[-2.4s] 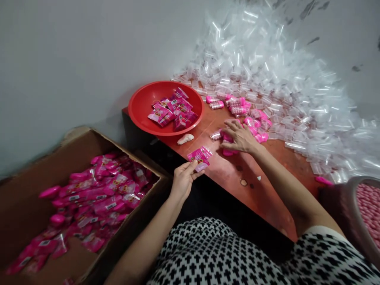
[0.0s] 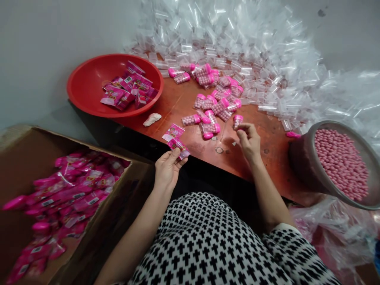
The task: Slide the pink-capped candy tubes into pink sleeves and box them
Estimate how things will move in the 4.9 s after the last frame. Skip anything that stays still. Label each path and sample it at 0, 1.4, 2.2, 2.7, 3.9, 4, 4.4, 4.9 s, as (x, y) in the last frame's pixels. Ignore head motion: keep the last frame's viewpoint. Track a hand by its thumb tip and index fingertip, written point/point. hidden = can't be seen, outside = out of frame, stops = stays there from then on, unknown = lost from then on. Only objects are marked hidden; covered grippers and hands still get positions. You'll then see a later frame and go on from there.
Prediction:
pink printed sleeve: (179, 148) (180, 149) (183, 147) (184, 139) (181, 144) (185, 144) (183, 142) (179, 147)
pink-capped candy tube: hidden (214, 147) (190, 157) (191, 155) (188, 159) (189, 156) (190, 157) (187, 158)
left hand: (181, 148)/(178, 153) (175, 144)/(179, 147) (179, 144)/(182, 150) (191, 148)/(189, 155) (189, 151)/(188, 157) unknown
right hand: (239, 131)/(235, 129) (217, 153)/(218, 143) (187, 164)/(190, 165) (189, 162)/(191, 163) (184, 165)/(190, 166) (187, 164)/(191, 165) (185, 164)/(190, 164) (184, 167)/(189, 167)

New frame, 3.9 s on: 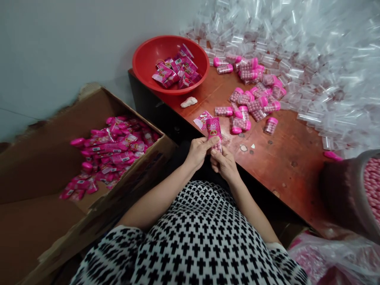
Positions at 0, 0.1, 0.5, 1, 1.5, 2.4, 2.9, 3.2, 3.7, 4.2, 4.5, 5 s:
right hand: (212, 150)/(214, 152) (214, 149)/(216, 152) (212, 149)/(214, 152) (210, 151)/(213, 153) (216, 150)/(214, 153) (195, 156)/(201, 157) (209, 148)/(213, 155) (211, 138)/(214, 145) (207, 147)/(211, 153) (208, 143)/(212, 150) (209, 145)/(213, 152) (208, 135)/(212, 142)

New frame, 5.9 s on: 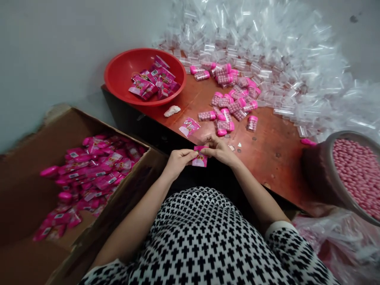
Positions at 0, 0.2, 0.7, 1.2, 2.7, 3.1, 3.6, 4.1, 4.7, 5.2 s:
pink printed sleeve: (200, 156) (201, 153) (199, 147) (198, 144) (206, 133) (204, 136) (196, 141) hidden hidden hidden
pink printed sleeve: hidden hidden hidden hidden hidden hidden hidden (189, 127) (200, 127) (197, 141)
pink-capped candy tube: (225, 125) (230, 129) (242, 139) (240, 137) (211, 149) (208, 149) (200, 147) hidden hidden hidden
left hand: (199, 152)/(200, 153) (201, 150)/(201, 152) (198, 143)/(194, 147) (196, 136)/(195, 141) (212, 140)/(211, 145) (211, 144)/(209, 149) (202, 149)/(202, 152) (184, 133)/(181, 126) (196, 131)/(196, 126) (197, 142)/(198, 144)
right hand: (200, 151)/(202, 144) (207, 136)/(211, 131) (250, 139)/(249, 134) (239, 136)/(242, 134) (211, 148)/(215, 146) (210, 148)/(214, 147) (203, 152)/(207, 150) (206, 150)/(207, 153) (202, 130)/(207, 122) (195, 139)/(198, 131)

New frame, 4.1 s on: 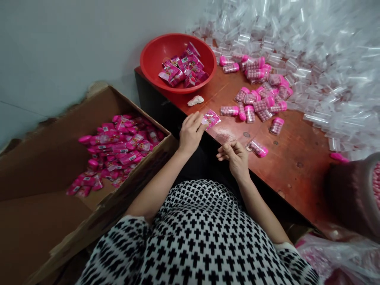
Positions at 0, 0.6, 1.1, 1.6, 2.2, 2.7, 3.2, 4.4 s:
pink printed sleeve: (211, 119) (223, 120) (217, 134) (221, 140) (215, 133) (220, 132) (222, 128) (214, 134)
pink-capped candy tube: (258, 148) (258, 148) (258, 148) (262, 145) (267, 142) (224, 145) (227, 143) (218, 142)
left hand: (206, 124)/(203, 116) (217, 123)/(218, 119) (218, 135)/(217, 137) (221, 140)/(216, 142) (214, 130)/(214, 132) (218, 128)/(216, 132) (230, 134)/(224, 137) (221, 142)/(221, 147)
right hand: (225, 144)/(225, 148) (225, 123)/(230, 116) (216, 132)/(219, 124) (244, 147)/(247, 146) (262, 147)/(263, 145) (225, 152)/(227, 146) (226, 150)/(228, 144) (221, 144)/(225, 144)

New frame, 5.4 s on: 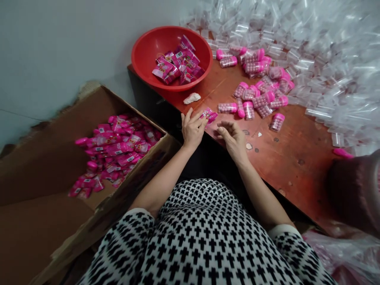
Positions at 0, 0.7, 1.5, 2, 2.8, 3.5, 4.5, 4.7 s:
pink printed sleeve: (209, 116) (213, 118) (201, 123) (196, 125) (200, 125) (213, 127) (218, 120) (221, 124)
pink-capped candy tube: (249, 110) (249, 110) (249, 110) (249, 110) (234, 128) (218, 142) (220, 138) (222, 136)
left hand: (207, 120)/(209, 120) (212, 118)/(210, 113) (204, 121)/(201, 126) (198, 126)/(195, 130) (200, 121)/(199, 124) (210, 120)/(209, 126) (224, 129)/(220, 135) (227, 132)/(224, 138)
right hand: (219, 128)/(221, 125) (218, 116)/(224, 111) (215, 119)/(219, 113) (225, 115)/(225, 112) (235, 127)/(234, 132) (217, 143)/(218, 144) (220, 140)/(219, 143) (221, 138)/(222, 142)

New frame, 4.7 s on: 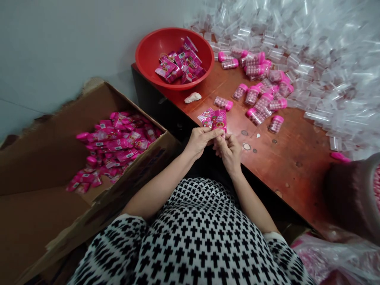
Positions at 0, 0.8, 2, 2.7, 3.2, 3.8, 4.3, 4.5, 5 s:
pink printed sleeve: (219, 123) (133, 112) hidden hidden hidden hidden hidden hidden hidden
pink printed sleeve: hidden (211, 123) (215, 121) (210, 128) (200, 126) (201, 123) (213, 124) (214, 123) (216, 120)
pink-capped candy tube: (223, 104) (223, 104) (223, 104) (225, 113) (226, 118) (248, 127) (215, 142) stops
left hand: (225, 130)/(222, 137) (145, 114)/(164, 112) (211, 123)/(211, 120) (211, 126)/(208, 131) (202, 122)/(202, 127) (199, 117)/(200, 122) (210, 119)/(210, 124) (213, 118)/(214, 124) (222, 127)/(220, 133)
right hand: (219, 137)/(220, 140) (222, 135)/(223, 138) (222, 121)/(225, 122) (214, 100)/(217, 95) (226, 110)/(240, 107) (245, 132)/(250, 119) (218, 145)/(224, 136) (219, 144)/(222, 140) (220, 142)/(222, 138)

